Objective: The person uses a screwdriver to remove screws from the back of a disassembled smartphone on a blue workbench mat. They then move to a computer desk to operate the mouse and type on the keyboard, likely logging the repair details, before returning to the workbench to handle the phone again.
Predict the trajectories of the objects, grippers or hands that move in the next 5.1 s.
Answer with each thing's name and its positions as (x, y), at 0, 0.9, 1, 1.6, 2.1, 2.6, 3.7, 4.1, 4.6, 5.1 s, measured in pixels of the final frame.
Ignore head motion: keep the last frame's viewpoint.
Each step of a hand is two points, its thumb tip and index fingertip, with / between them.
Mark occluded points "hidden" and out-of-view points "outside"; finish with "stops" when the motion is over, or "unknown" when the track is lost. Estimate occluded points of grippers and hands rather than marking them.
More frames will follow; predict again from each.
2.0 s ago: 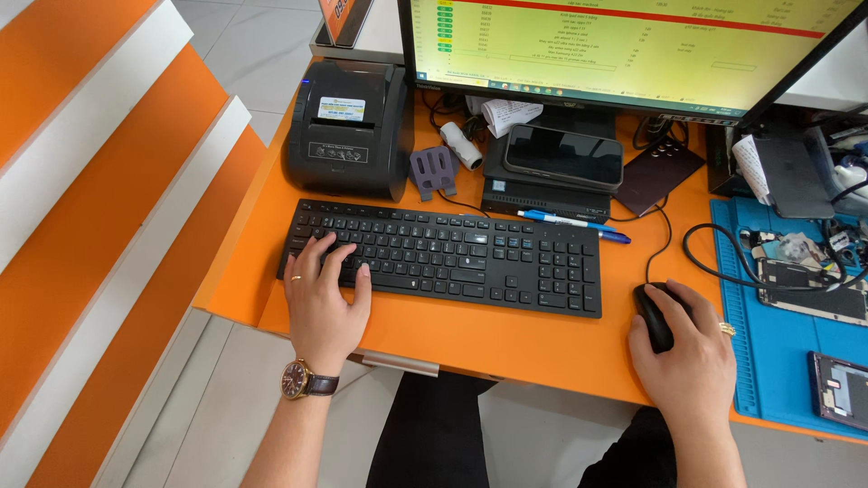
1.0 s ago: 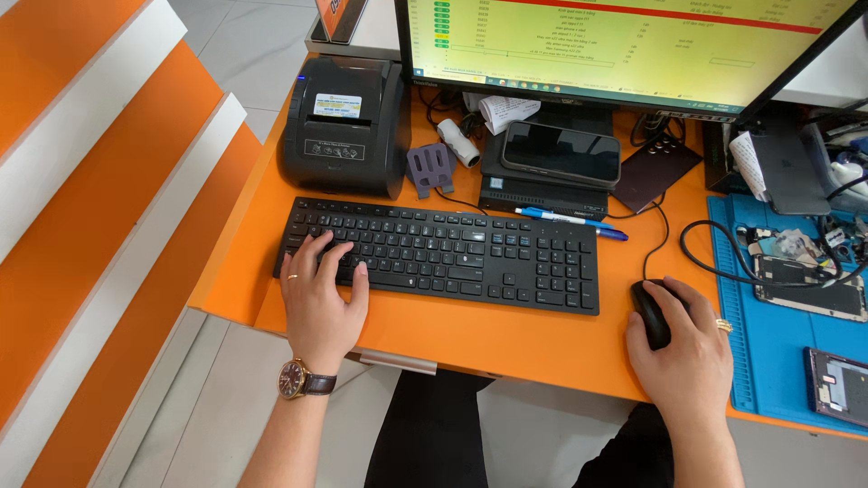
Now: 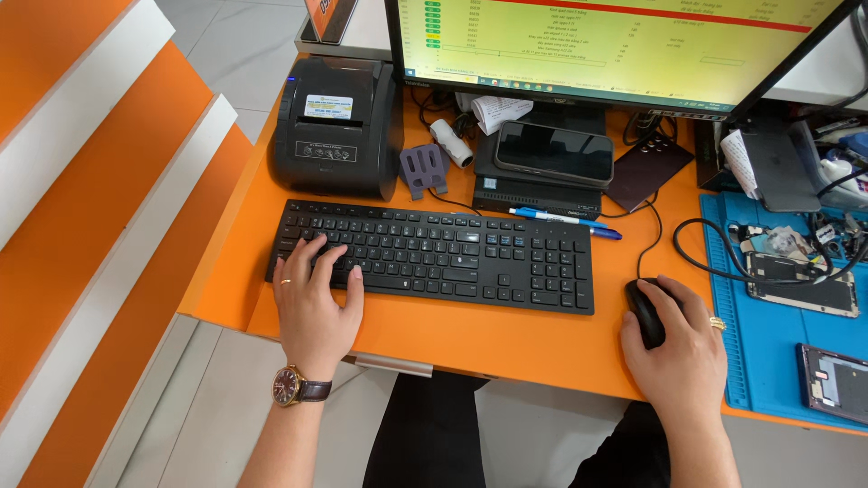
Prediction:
right hand: (631, 322)/(641, 290) (630, 322)/(642, 289) (627, 319)/(645, 286) (577, 283)/(565, 262) (576, 305)/(555, 280) (561, 304)/(548, 270) (635, 316)/(656, 275) (638, 312)/(645, 287) (637, 311)/(645, 287) (511, 318)/(517, 295)

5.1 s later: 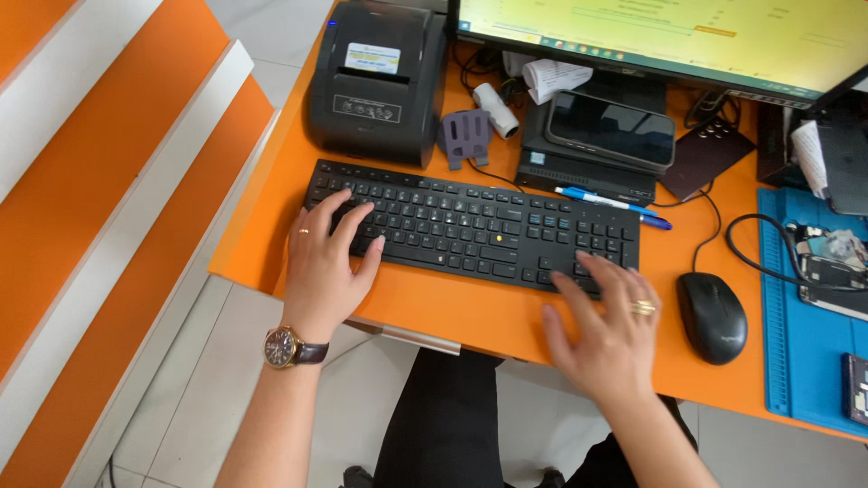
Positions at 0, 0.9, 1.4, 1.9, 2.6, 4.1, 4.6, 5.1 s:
left hand: (379, 246)/(371, 212) (371, 245)/(369, 218) (396, 250)/(371, 189) (392, 248)/(380, 211) (400, 254)/(392, 215) (368, 245)/(365, 216) stops
right hand: (549, 308)/(557, 284) (405, 290)/(414, 266) (424, 287)/(424, 264) (422, 260)/(440, 228) (431, 274)/(447, 244) (688, 317)/(705, 288) stops

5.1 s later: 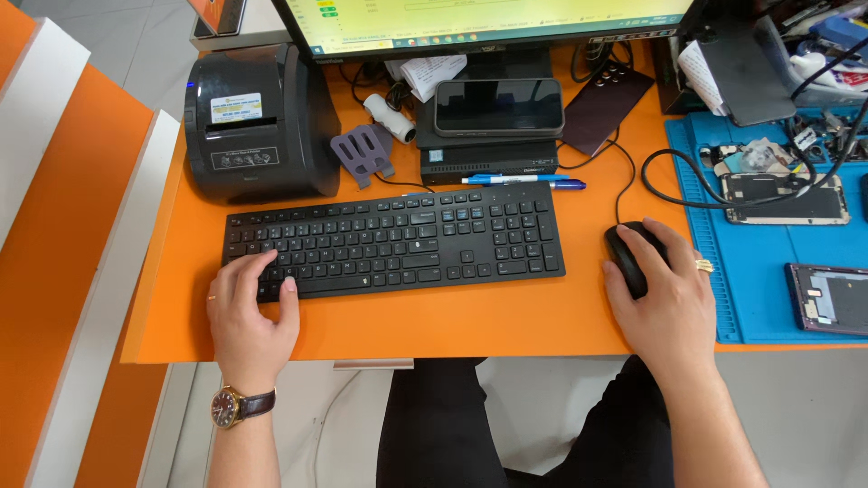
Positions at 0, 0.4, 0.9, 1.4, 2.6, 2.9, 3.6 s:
left hand: (285, 288)/(275, 262) (285, 288)/(277, 265) (287, 289)/(281, 265) (289, 290)/(283, 264) (304, 302)/(291, 259) (308, 292)/(280, 245) (312, 293)/(282, 251)
right hand: (611, 272)/(622, 236) (610, 273)/(621, 238) (505, 262)/(506, 241) (530, 270)/(508, 259) (539, 281)/(540, 255) (534, 288)/(536, 258) (531, 295)/(526, 267)

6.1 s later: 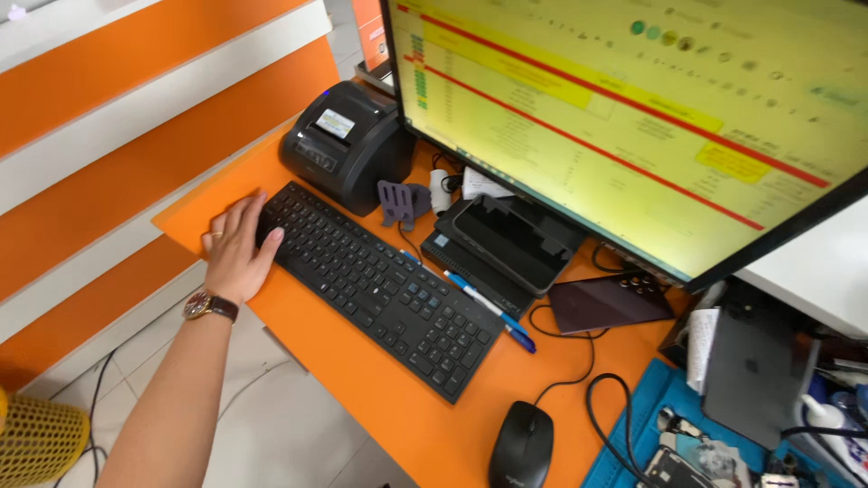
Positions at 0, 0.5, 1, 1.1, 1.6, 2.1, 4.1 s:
left hand: (279, 236)/(265, 199) (271, 226)/(271, 197) (274, 220)/(274, 194) (274, 224)/(273, 197) (282, 228)/(278, 203) (300, 225)/(292, 205) (290, 230)/(281, 206)

